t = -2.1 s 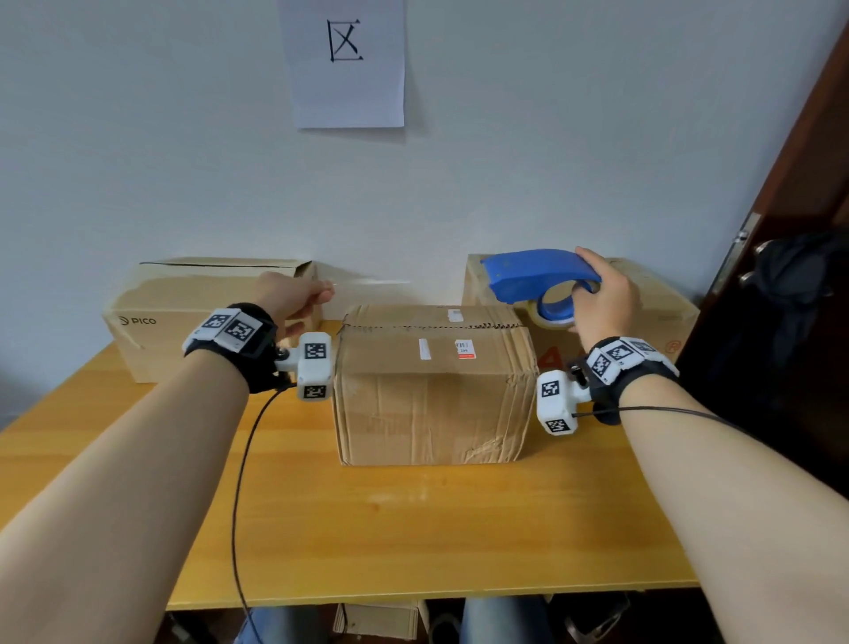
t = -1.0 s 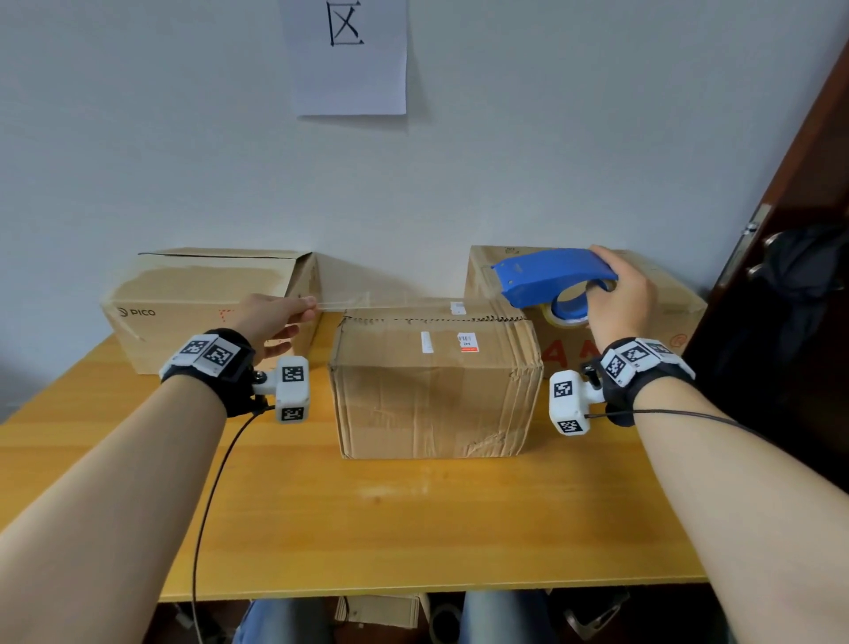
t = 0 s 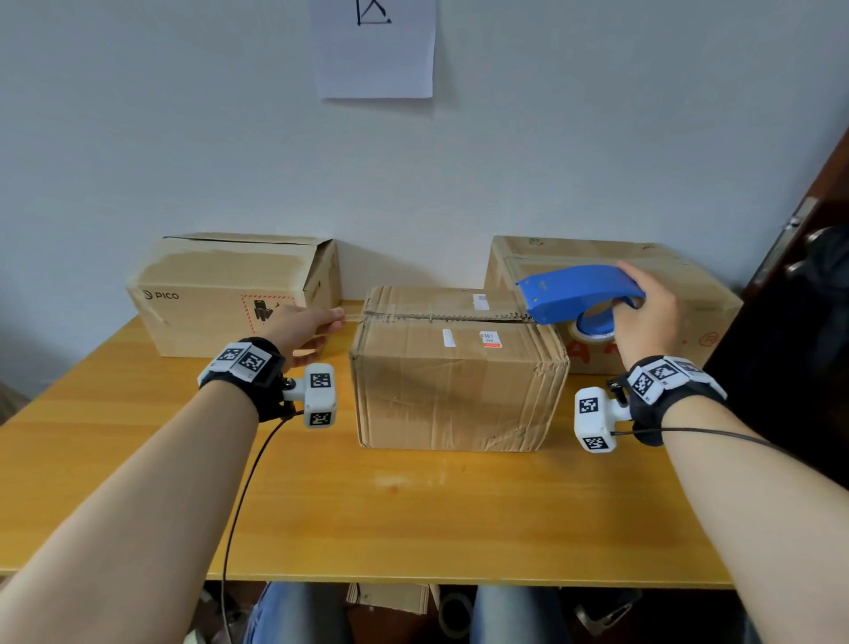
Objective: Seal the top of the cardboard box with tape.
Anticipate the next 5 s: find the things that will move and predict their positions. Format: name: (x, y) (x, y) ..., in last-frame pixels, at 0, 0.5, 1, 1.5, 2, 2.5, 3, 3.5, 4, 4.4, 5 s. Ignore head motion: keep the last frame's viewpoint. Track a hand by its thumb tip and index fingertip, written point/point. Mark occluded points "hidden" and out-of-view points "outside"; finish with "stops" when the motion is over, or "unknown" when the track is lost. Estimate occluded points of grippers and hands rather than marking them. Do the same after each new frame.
small cardboard box with white stickers: (459, 370) (459, 370) (459, 370) (421, 370) (413, 369) (419, 365) stops
blue tape dispenser: (581, 296) (579, 302) (577, 305) (535, 305) (534, 294) (538, 291) (540, 292) (534, 297) stops
left hand: (342, 312)/(342, 320) (357, 327)/(353, 340) (362, 327)/(361, 353) (354, 285)/(351, 276) (492, 339)/(500, 339) (531, 360)/(538, 347) (523, 357)/(535, 351) (518, 363)/(527, 342) (515, 355)/(523, 339) stops
right hand: (624, 303)/(621, 265) (623, 310)/(620, 272) (624, 319)/(622, 275) (578, 321)/(579, 275) (579, 304)/(574, 266) (584, 299)/(573, 267) (586, 294)/(572, 264) (584, 303)/(570, 271) (584, 304)/(571, 272) (587, 299)/(572, 267) (584, 300)/(567, 263)

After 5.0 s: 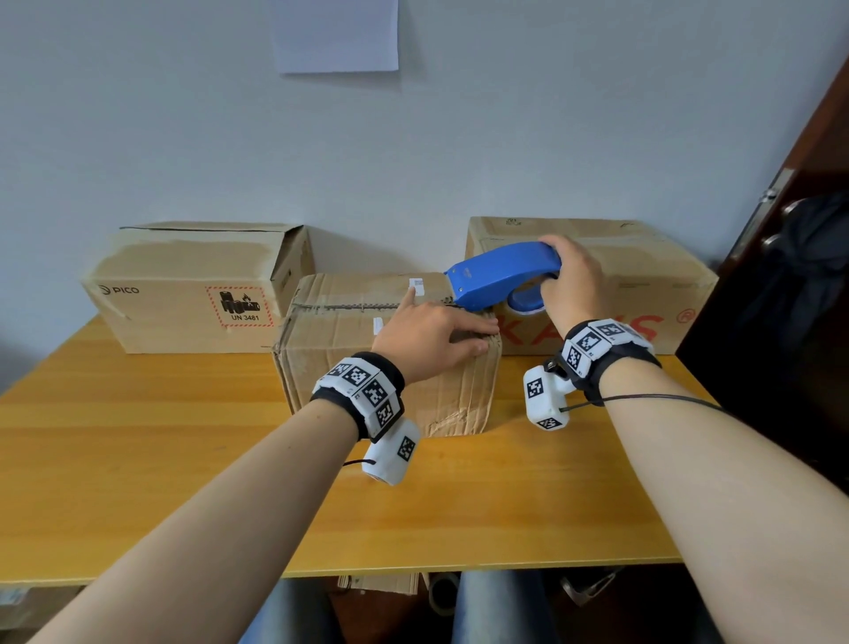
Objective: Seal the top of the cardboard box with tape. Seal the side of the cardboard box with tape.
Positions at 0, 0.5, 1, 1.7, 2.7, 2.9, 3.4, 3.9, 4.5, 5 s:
blue tape dispenser: (504, 275) (502, 276) (507, 277) (591, 281) (540, 294) (540, 296) (567, 361) (569, 403) (578, 396) (578, 396)
left hand: (485, 340)/(496, 324) (479, 348)/(498, 327) (473, 347)/(497, 326) (474, 344)/(496, 325) (485, 343)/(499, 330) (485, 344)/(499, 332) (483, 344)/(497, 332) (482, 343)/(500, 333) (396, 303)/(416, 303) (389, 316)/(407, 311)
right hand: (557, 281)/(540, 243) (559, 280)/(540, 242) (558, 282)/(541, 244) (642, 289)/(632, 251) (574, 257)/(553, 265) (577, 259)/(559, 271) (609, 344)/(612, 349) (623, 413)/(630, 419) (486, 270)/(477, 266) (405, 300)/(399, 298)

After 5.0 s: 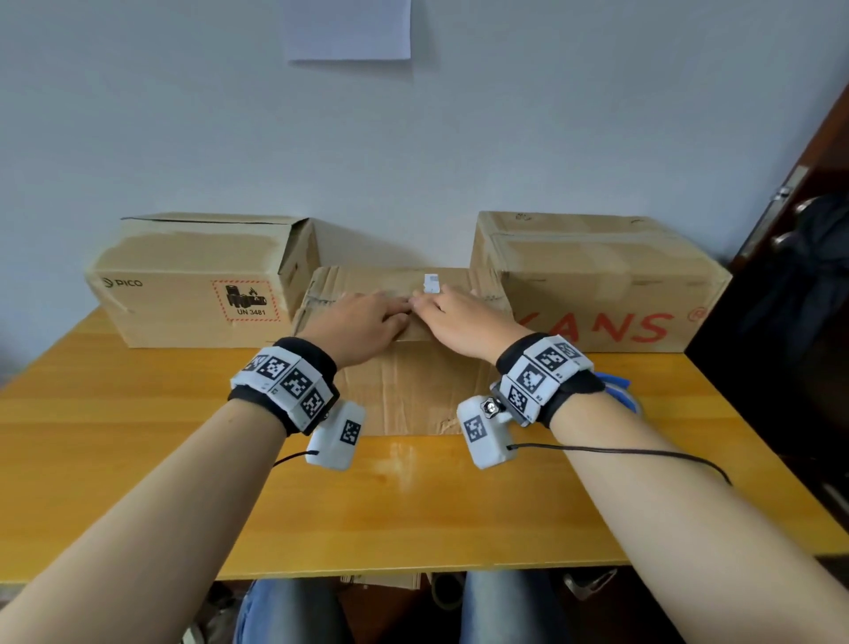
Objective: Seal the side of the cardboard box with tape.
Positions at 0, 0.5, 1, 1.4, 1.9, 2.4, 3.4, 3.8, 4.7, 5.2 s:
left hand: (404, 312)/(421, 308) (402, 312)/(407, 306) (365, 298)/(365, 311) (331, 307)/(332, 325) (334, 306)/(323, 321) (339, 302)/(331, 301) (375, 305)/(394, 285) (387, 306)/(411, 303) (356, 311)/(330, 293) (355, 311)/(322, 324)
right hand: (421, 297)/(413, 294) (434, 299)/(429, 314) (473, 301)/(470, 319) (495, 305)/(480, 303) (499, 309)/(492, 296) (505, 308)/(496, 286) (448, 294)/(437, 279) (415, 302)/(413, 312) (498, 303)/(495, 289) (504, 304)/(505, 326)

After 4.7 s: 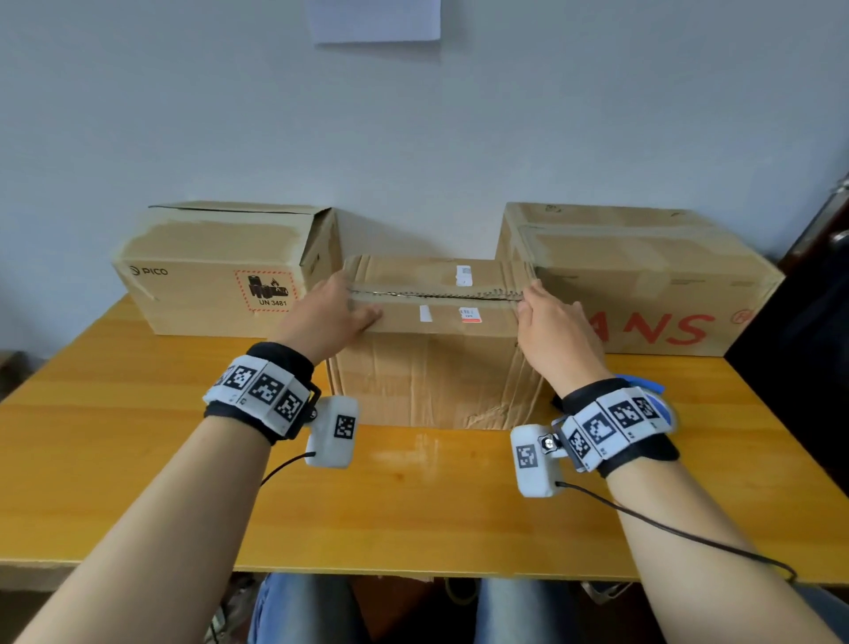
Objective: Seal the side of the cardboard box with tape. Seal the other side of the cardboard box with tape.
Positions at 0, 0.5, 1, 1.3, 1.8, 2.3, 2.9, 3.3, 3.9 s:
small cardboard box with white stickers: (435, 344) (436, 345) (425, 357) (433, 350) (455, 337) (461, 314) (461, 313) (455, 313) (452, 315)
blue tape dispenser: (642, 400) (642, 400) (642, 400) (642, 400) (642, 400) (642, 400) (598, 403) (609, 323) (555, 247)
left hand: (378, 306)/(352, 287) (377, 305)/(344, 318) (380, 307)/(331, 288) (445, 317)/(423, 275) (502, 365)/(497, 331) (429, 323)/(481, 309) (446, 313)/(473, 305) (432, 313)/(463, 302) (460, 227)/(477, 238)
right hand: (527, 301)/(524, 286) (534, 303)/(533, 326) (506, 330)/(536, 358) (490, 342)/(534, 280) (500, 327)/(542, 306) (615, 356)/(609, 340) (635, 404)/(633, 401) (625, 351)/(635, 320) (581, 267)/(601, 238)

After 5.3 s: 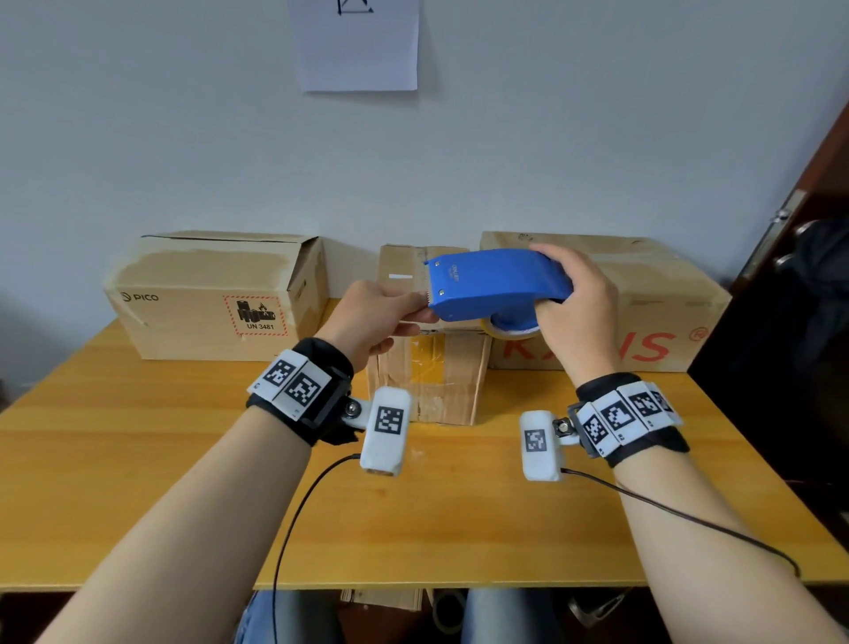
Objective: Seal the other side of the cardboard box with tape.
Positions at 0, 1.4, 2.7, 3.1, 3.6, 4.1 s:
blue tape dispenser: (500, 288) (538, 306) (564, 331) stops
left hand: (421, 291)/(433, 301) (400, 292)/(403, 311) (371, 311)/(378, 321) (371, 313)/(376, 325) (369, 312)/(376, 324) (354, 312)/(362, 321)
right hand: (549, 297)/(534, 250) (588, 316)/(584, 267) (610, 343)/(611, 298) stops

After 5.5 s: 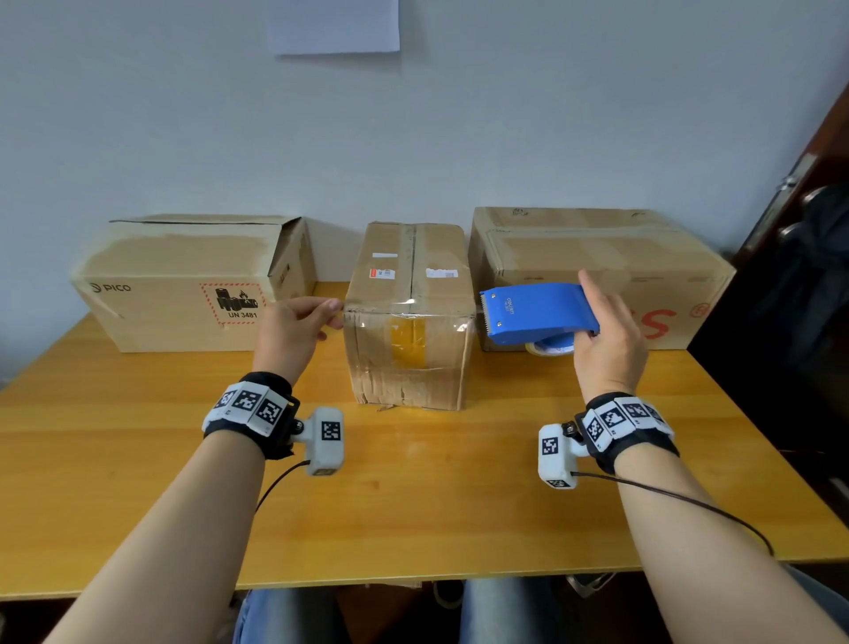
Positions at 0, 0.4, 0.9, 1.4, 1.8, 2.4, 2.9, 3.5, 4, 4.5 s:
left hand: (332, 297)/(343, 306) (341, 301)/(312, 286) (415, 305)/(339, 259) (389, 305)/(340, 273) (339, 306)/(325, 290) (460, 310)/(390, 263) (434, 304)/(362, 265) (369, 305)/(329, 265) (462, 297)/(470, 284) (460, 297)/(464, 286)

